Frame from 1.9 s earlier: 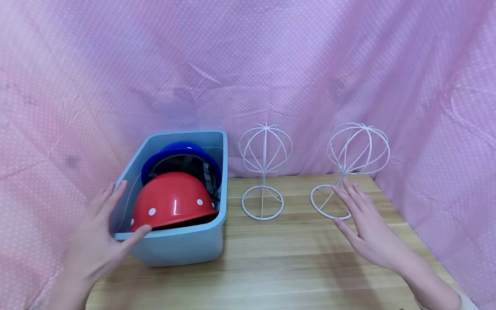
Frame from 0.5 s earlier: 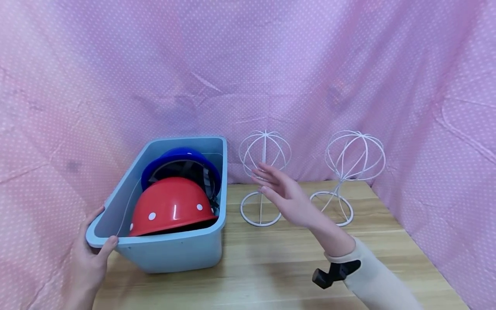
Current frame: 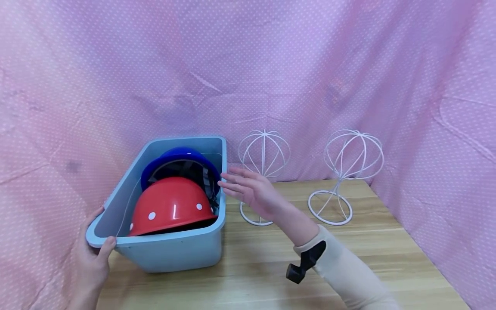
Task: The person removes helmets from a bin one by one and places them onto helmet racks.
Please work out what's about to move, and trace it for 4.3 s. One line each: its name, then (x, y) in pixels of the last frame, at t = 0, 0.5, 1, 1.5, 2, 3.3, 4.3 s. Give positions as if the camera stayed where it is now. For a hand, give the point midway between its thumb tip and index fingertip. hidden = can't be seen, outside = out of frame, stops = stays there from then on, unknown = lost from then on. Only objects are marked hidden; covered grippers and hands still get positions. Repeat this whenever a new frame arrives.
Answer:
right hand: (230, 173) (209, 168) (199, 167) (193, 167) (191, 164) (181, 156) (181, 159)

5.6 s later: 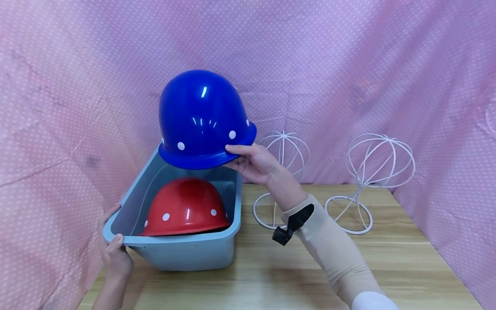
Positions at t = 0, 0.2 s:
blue helmet: (205, 120) (212, 109)
right hand: (223, 141) (233, 133)

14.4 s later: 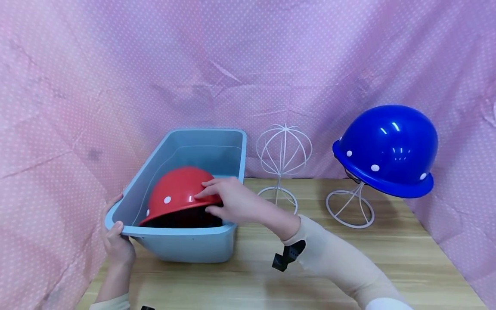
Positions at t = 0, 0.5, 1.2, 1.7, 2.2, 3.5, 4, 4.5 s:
red helmet: (184, 198) (186, 198) (185, 197) (182, 199) (180, 197) (229, 106) (263, 91) (285, 98)
right hand: (198, 205) (208, 191) (210, 172) (198, 179) (196, 184) (243, 139) (267, 130) (276, 130)

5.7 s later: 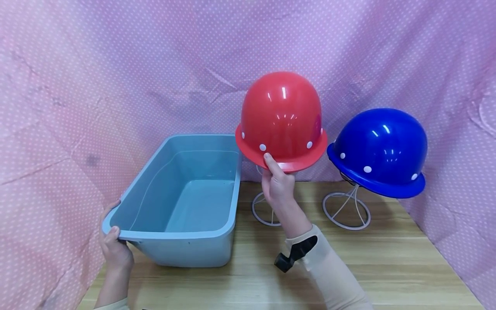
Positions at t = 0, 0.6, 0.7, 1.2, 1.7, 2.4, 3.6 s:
red helmet: (281, 121) (281, 131) (281, 132) (280, 138) (279, 142) (279, 146) (279, 149)
right hand: (276, 146) (274, 153) (274, 155) (274, 159) (274, 161) (274, 165) (269, 171)

